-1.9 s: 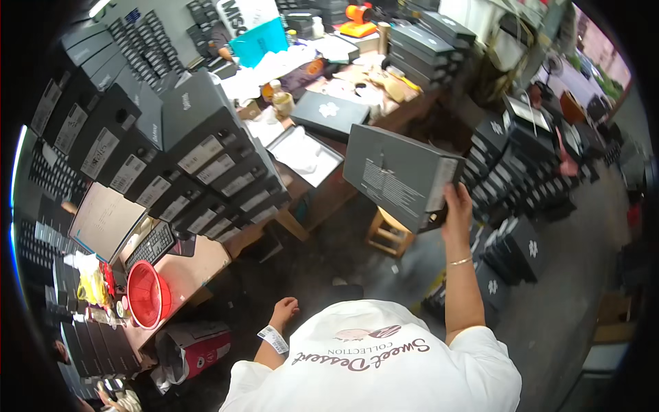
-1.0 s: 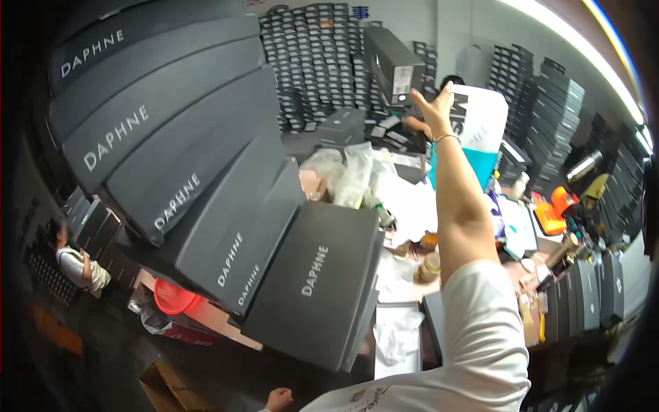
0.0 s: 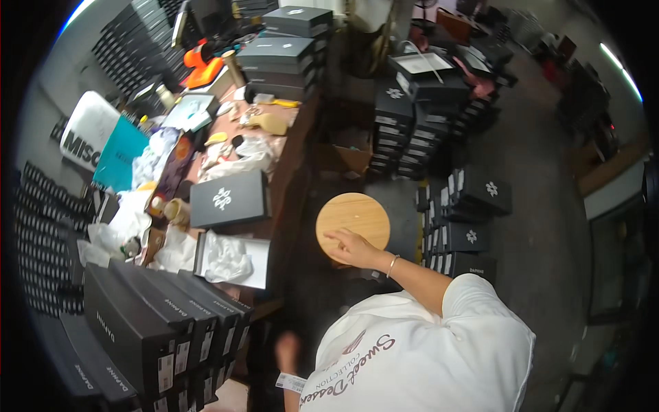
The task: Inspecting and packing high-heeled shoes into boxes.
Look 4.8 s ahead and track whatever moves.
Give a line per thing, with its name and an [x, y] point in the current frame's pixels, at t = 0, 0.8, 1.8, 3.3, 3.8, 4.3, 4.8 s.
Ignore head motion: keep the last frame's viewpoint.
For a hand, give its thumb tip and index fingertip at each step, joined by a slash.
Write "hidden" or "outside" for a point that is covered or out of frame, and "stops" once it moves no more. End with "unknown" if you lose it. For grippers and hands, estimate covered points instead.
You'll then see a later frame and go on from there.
dark gray DAPHNE shoe box: [441, 89] [440, 86] [492, 98] [393, 136] [376, 127] [398, 99] [412, 97]
box lid with white interior: [422, 64] [422, 64] [436, 75] [439, 73] [431, 81] stops
left hand: [290, 336]/[290, 335] [373, 146]/[363, 144] [410, 90]/[392, 89] [366, 176]/[372, 178] [363, 160]/[364, 165] [383, 124]/[374, 128] [402, 113]/[388, 121]
right hand: [331, 252]/[326, 235] [413, 94]/[410, 112] [508, 140]/[484, 131] [430, 160]/[421, 156] [437, 104]/[444, 111] [468, 77]/[473, 76] [495, 61]/[496, 69]

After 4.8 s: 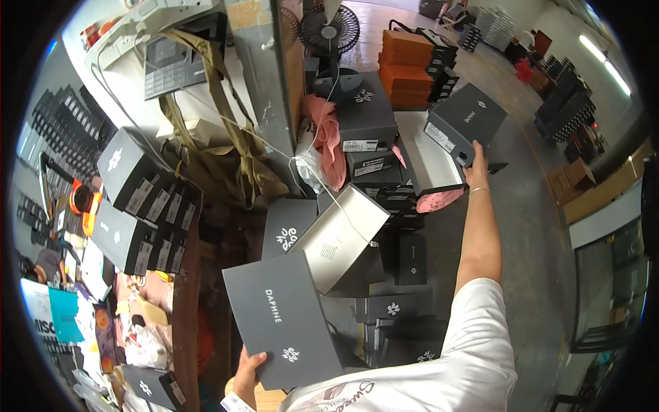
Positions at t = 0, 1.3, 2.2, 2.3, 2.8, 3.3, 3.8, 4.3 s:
dark gray DAPHNE shoe box: [281, 319] [328, 248] [319, 272] stops
dark gray DAPHNE shoe box: [464, 124] [474, 194] outside outside outside outside outside outside
dark gray DAPHNE box lid: [468, 115] [457, 207] outside outside outside outside outside outside
left hand: [263, 356]/[261, 334] [313, 252]/[299, 245] outside outside outside outside outside outside
right hand: [474, 140]/[474, 146] [499, 257]/[471, 225] [243, 407]/[248, 394] outside/[230, 397] outside outside outside outside

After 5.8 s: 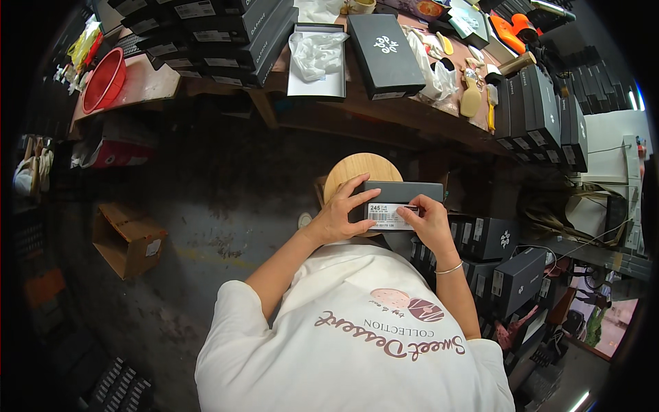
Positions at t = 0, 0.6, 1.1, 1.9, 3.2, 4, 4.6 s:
dark gray DAPHNE shoe box: [396, 205] [400, 206] [400, 205] [392, 209] [294, 62] [360, 14] [421, 83]
dark gray DAPHNE box lid: [397, 192] [402, 191] [404, 190] [398, 194] [326, 59] [375, 11] [439, 93]
dark shoe box with white floral logo: [385, 54] [385, 54] [385, 54] [385, 54] [385, 54] [449, 78] [506, 229]
left hand: [370, 226]/[378, 193] [368, 224]/[377, 193] [367, 223]/[376, 191] [350, 174]/[356, 182] [230, 71]/[259, 76] [354, 27]/[380, 37] [402, 65]/[419, 84]
right hand: [400, 210]/[407, 211] [398, 211]/[408, 212] [395, 210]/[408, 209] [411, 210]/[429, 188] [409, 138]/[405, 138] [461, 126]/[458, 127] [489, 252]/[483, 248]

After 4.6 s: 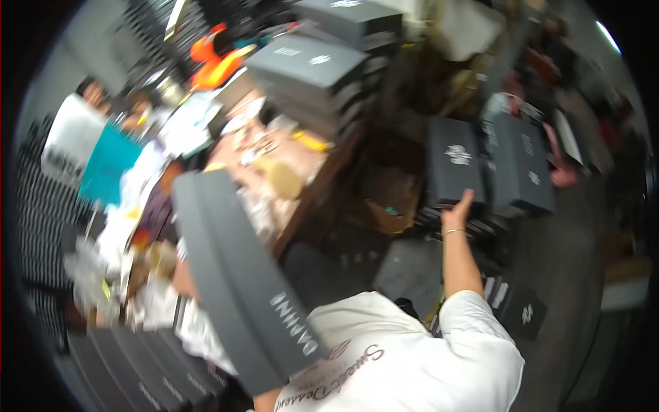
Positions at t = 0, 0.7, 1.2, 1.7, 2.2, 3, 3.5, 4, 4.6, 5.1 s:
dark gray DAPHNE shoe box: [245, 283] [202, 319] [210, 284] [207, 286] [219, 281] [208, 275] [211, 274] [208, 275] [199, 282] [206, 272]
dark gray DAPHNE box lid: [257, 276] [205, 321] [217, 288] [169, 198] [303, 54] stops
shoe wrapped in white bag: [241, 223] [241, 223] [241, 223] [241, 223] [241, 223] [229, 223] [213, 283] [205, 287] stops
white tissue paper sheet: [206, 269] [206, 269] [206, 269] hidden hidden hidden hidden hidden [201, 218] [208, 272]
left hand: [221, 307]/[245, 287] [219, 370]/[211, 355] [229, 338]/[221, 331] [230, 320]/[208, 315] [234, 314]/[217, 308] [267, 311]/[262, 306] [266, 309]/[266, 310] [265, 316]/[260, 313] [252, 317]/[246, 314] [208, 339]/[196, 331]
right hand: [475, 190]/[467, 189] [269, 332]/[247, 296] [240, 282]/[252, 277] [235, 237]/[221, 199] [299, 77]/[290, 55] [252, 223]/[252, 216] [241, 286]/[243, 276] [242, 239]/[244, 234] [217, 212]/[209, 191] [246, 273]/[245, 270]

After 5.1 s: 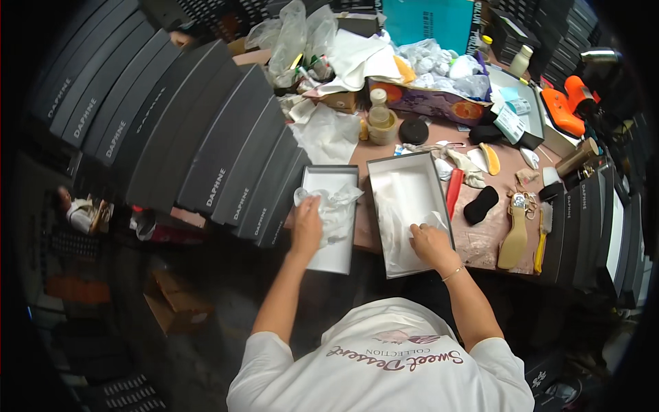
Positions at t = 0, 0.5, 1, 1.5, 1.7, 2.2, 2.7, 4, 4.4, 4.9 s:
translucent white shoe bag: [329, 211] [313, 194] [367, 265] [336, 263] [347, 257] [365, 186] [390, 202] [345, 237] [339, 243] [328, 243]
beige high-heeled sandal: [516, 233] [515, 228] [473, 227] [380, 275] [389, 270] [452, 277] [421, 250] [336, 248] [331, 244] [316, 240]
left hand: [318, 215]/[320, 198] [278, 176]/[279, 166] [393, 249]/[412, 240] [342, 242]/[367, 231] [365, 245]/[375, 234] [372, 176]/[368, 171] [370, 220]/[367, 211] [291, 242]/[299, 237] [297, 250]/[301, 242] [281, 253]/[286, 244]
right hand: [414, 238]/[415, 234] [509, 229]/[529, 222] [448, 252]/[465, 222] [415, 284]/[407, 262] [386, 327]/[393, 276] [483, 328]/[449, 283] [447, 256]/[418, 240] [366, 270]/[357, 247] [383, 239]/[371, 212] [369, 226]/[363, 214]

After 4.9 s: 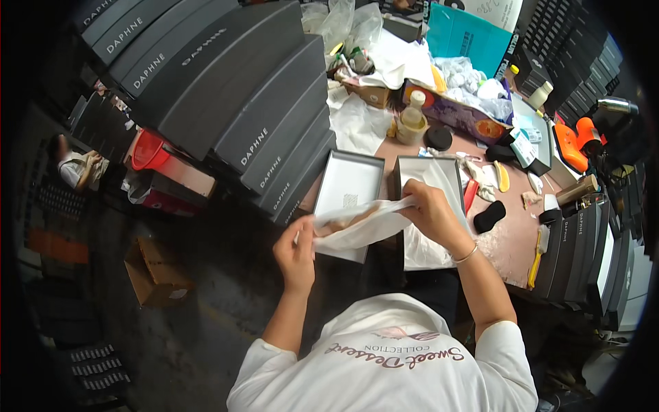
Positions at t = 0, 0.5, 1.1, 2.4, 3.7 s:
dark gray DAPHNE shoe box: [430, 211] [430, 211] [430, 211] [431, 216] [401, 228]
white tissue paper sheet: [446, 191] [446, 191] [446, 191] [438, 217] [413, 225]
translucent white shoe bag: [358, 228] [354, 250] [469, 261] [431, 207] [411, 224]
beige high-heeled sandal: [348, 221] [353, 250] [463, 261] hidden hidden
left hand: [309, 230]/[313, 222] [307, 271]/[323, 269] [468, 247]/[468, 200] [405, 239]/[409, 240] [390, 266]/[394, 258]
right hand: [401, 216]/[399, 203] [325, 317]/[317, 314] [466, 256]/[447, 243] [462, 239]/[469, 223] [448, 212]/[448, 201]

